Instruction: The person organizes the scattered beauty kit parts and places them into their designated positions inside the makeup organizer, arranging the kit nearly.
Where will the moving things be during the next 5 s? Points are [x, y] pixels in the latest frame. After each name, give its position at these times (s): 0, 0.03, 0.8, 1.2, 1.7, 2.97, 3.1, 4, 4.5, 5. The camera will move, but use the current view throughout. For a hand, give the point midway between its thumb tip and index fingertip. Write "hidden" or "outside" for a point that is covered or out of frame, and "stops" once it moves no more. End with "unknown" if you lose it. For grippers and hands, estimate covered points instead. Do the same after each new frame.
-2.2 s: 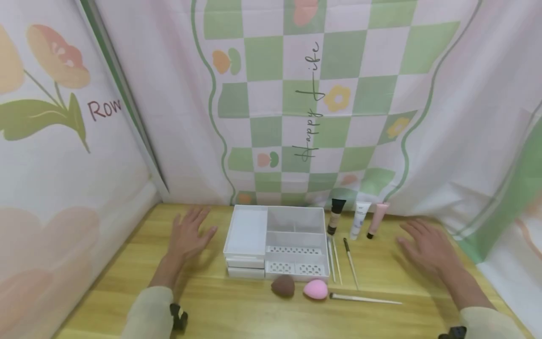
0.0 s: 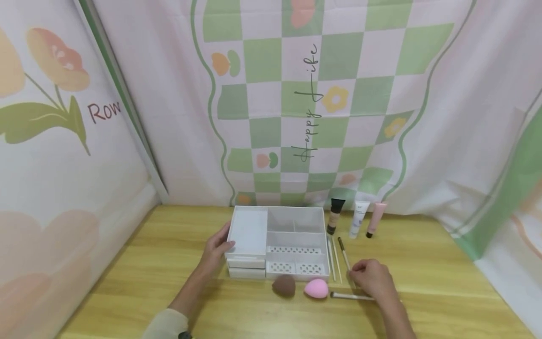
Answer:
white makeup brush with dark tip: [346, 260] [346, 260] [348, 259] [348, 260] [347, 259] [348, 254] [349, 253] [341, 246] [326, 242] [309, 240]
right hand: [361, 272] [361, 272] [361, 275] [362, 276] [361, 276] [362, 268] [361, 267] [354, 262] [339, 258] [321, 255]

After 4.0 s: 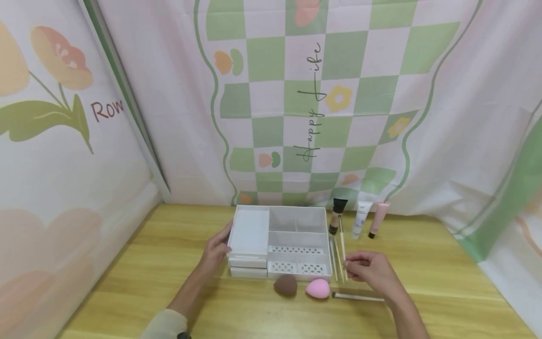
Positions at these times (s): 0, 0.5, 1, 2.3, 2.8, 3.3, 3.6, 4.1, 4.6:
white makeup brush with dark tip: [343, 247] [328, 242] [311, 239] [283, 232] [264, 228] [256, 224] [250, 224] [246, 229] [246, 231]
right hand: [356, 263] [341, 258] [323, 255] [295, 245] [277, 239] [268, 235] [261, 236] [257, 237] [258, 241]

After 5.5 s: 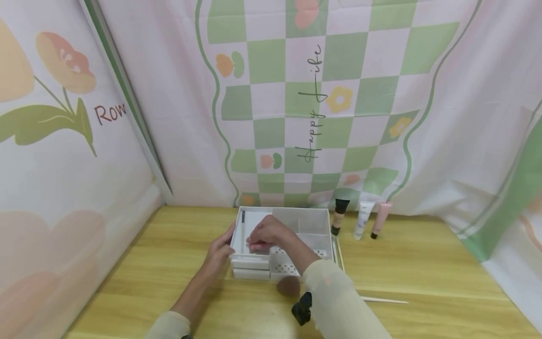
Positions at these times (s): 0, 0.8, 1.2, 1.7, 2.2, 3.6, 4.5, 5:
right hand: [260, 241] [264, 234] [272, 234] [287, 240] [309, 247] [333, 255] [349, 252] [356, 254]

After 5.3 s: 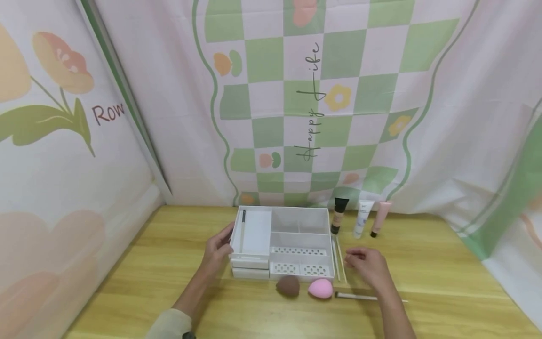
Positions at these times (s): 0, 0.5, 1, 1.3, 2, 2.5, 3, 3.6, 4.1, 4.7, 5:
slim white makeup brush: [341, 260] [341, 260] [342, 260] [341, 258] [342, 259] [342, 258] [344, 257] [346, 247] [335, 242] [326, 240] [323, 241]
right hand: [359, 256] [355, 268] [355, 270] [355, 270] [357, 272] [355, 271] [355, 271] [357, 259] [346, 254] [336, 253] [334, 255]

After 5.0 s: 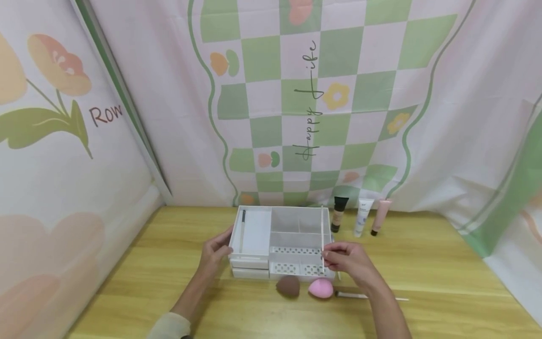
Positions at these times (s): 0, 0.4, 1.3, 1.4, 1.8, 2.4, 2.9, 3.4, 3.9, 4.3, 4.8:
slim white makeup brush: [323, 240] [317, 241] [297, 241] [295, 241] [285, 241] [277, 235] [266, 231] [260, 227] [254, 233] stops
right hand: [334, 254] [328, 255] [308, 252] [306, 252] [297, 249] [289, 245] [278, 241] [272, 237] [267, 240] stops

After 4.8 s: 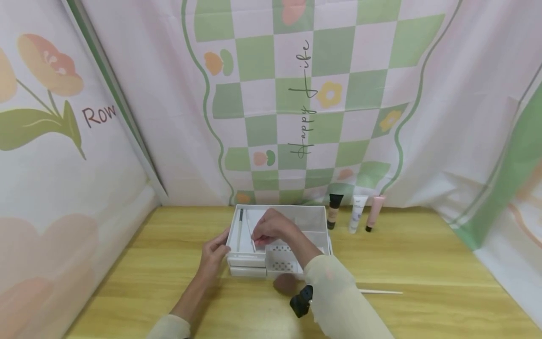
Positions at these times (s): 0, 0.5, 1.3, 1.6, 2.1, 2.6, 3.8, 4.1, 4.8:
white makeup brush with silver neck: [331, 248] [331, 248] [331, 248] [331, 248] [331, 248] [334, 253] [337, 254] [339, 248] [318, 224]
right hand: [265, 239] [266, 236] [330, 233] [345, 239] [345, 259] [346, 262] [349, 263] [348, 254] [328, 237]

